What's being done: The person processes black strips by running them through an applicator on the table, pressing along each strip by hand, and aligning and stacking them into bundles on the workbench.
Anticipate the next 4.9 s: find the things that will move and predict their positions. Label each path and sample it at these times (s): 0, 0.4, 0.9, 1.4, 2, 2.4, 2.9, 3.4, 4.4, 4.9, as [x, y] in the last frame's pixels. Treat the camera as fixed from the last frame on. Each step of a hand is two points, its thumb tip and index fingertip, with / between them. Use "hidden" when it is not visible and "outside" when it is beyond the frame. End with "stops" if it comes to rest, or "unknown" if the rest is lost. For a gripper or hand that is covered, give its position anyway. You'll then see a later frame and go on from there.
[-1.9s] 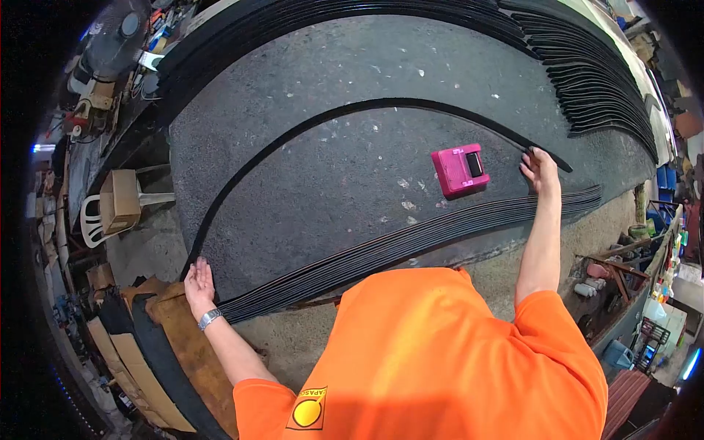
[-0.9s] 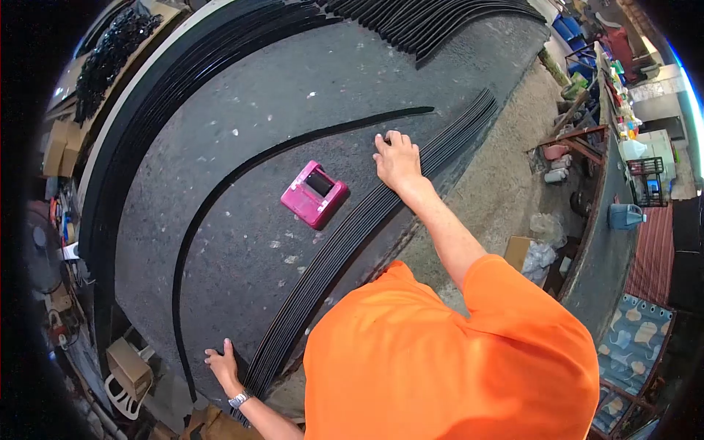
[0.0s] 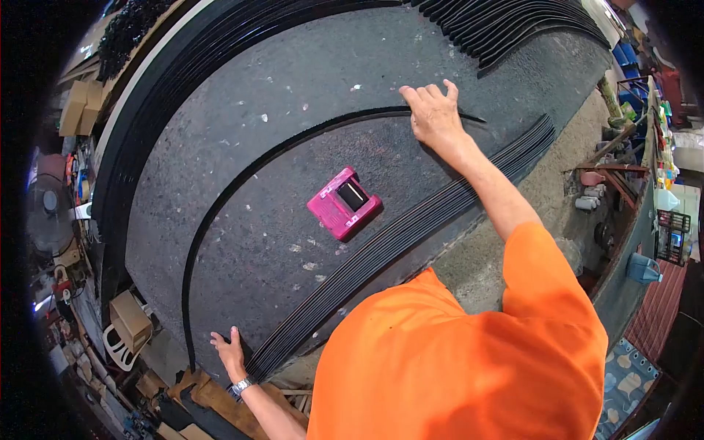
long black strip: [264, 159] [273, 151] [260, 160] [226, 196] [231, 187] [230, 182] [235, 199] [226, 215] [219, 229] [216, 235]
left hand: [234, 329]/[211, 333] [233, 330]/[211, 333] [234, 330]/[211, 334] [237, 328]/[212, 334] [201, 240]/[181, 221] [198, 241]/[193, 234] [209, 252]/[204, 247] [199, 282]/[195, 276] [204, 286]/[198, 280] [205, 286]/[198, 280]
right hand: [417, 109]/[403, 92] [415, 112]/[401, 93] [414, 115]/[398, 92] [418, 115]/[393, 86] [412, 107]/[394, 86] [357, 64]/[336, 47] [339, 103]/[312, 78] [251, 247]/[227, 217] [242, 244]/[222, 215] [228, 282]/[204, 262]

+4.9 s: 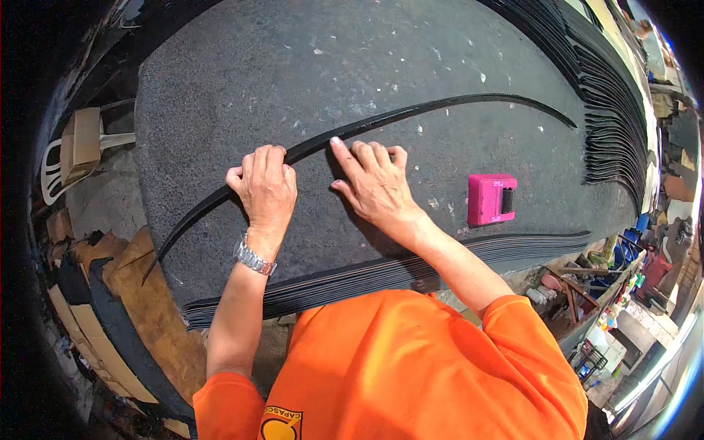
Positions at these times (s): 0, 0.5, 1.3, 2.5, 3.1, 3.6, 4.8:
long black strip: [368, 123] [371, 123] [374, 121] [393, 116] [396, 115] [446, 99] [448, 125]
left hand: [282, 166]/[282, 153] [283, 166]/[283, 153] [281, 165]/[283, 152] [280, 164]/[282, 153] [280, 164]/[282, 151] [375, 120]/[382, 107] [368, 135]/[375, 128]
right hand: [339, 186]/[337, 141] [380, 161]/[387, 121] [411, 145]/[423, 108] [462, 121]/[481, 96] [493, 120]/[508, 97] [513, 104]/[542, 87] [509, 137]/[525, 107]

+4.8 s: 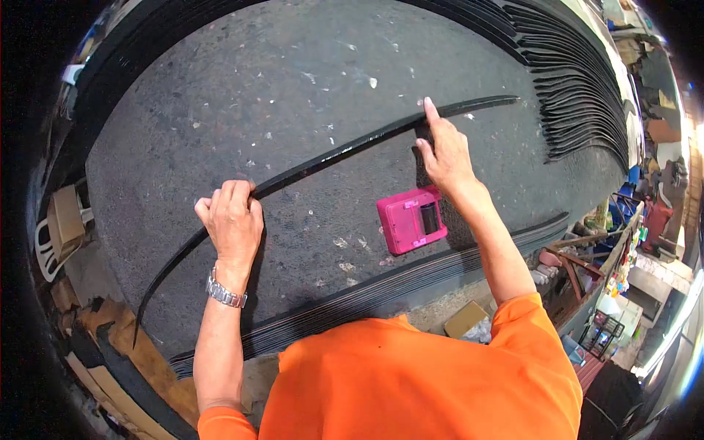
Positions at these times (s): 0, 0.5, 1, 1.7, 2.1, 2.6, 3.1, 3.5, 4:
right hand: [419, 142]/[428, 101] [385, 169]/[389, 122] [383, 178]/[386, 131] [345, 199]/[334, 153] [372, 184]/[369, 141] [352, 192]/[347, 148] [338, 203]/[328, 160] [363, 188]/[364, 142] [418, 167]/[432, 128]

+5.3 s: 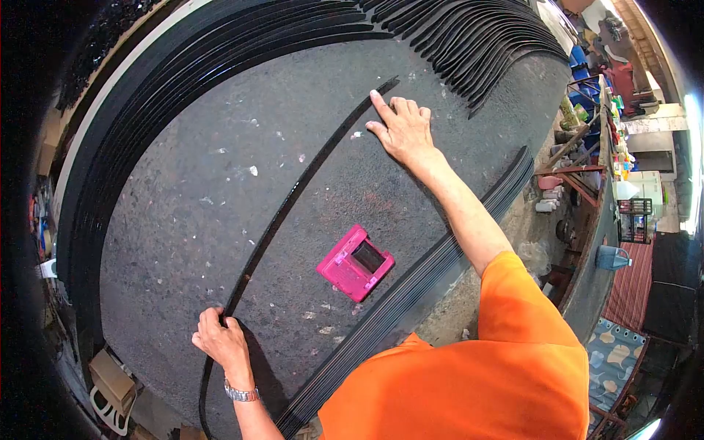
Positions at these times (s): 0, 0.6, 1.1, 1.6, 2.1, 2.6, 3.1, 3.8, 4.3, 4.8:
long black strip: [273, 228] [272, 228] [229, 179] [206, 255] [202, 304] [184, 332] [184, 322] [182, 330] [191, 295] [191, 288]
left hand: [224, 320]/[219, 312] [224, 319]/[218, 314] [210, 258]/[202, 245] [206, 337]/[182, 329] [204, 404]/[195, 401] [228, 429]/[218, 427] [222, 432]/[215, 430] [220, 428]/[212, 425] [219, 424]/[212, 419] [219, 425]/[211, 419]
right hand: [371, 127]/[374, 95] [390, 102]/[408, 75] [419, 146]/[435, 120] [429, 163]/[436, 145] [327, 297]/[306, 280] [254, 348]/[234, 330] [215, 365]/[189, 350] [220, 348]/[196, 330] [317, 329]/[292, 321] [390, 282]/[371, 268]

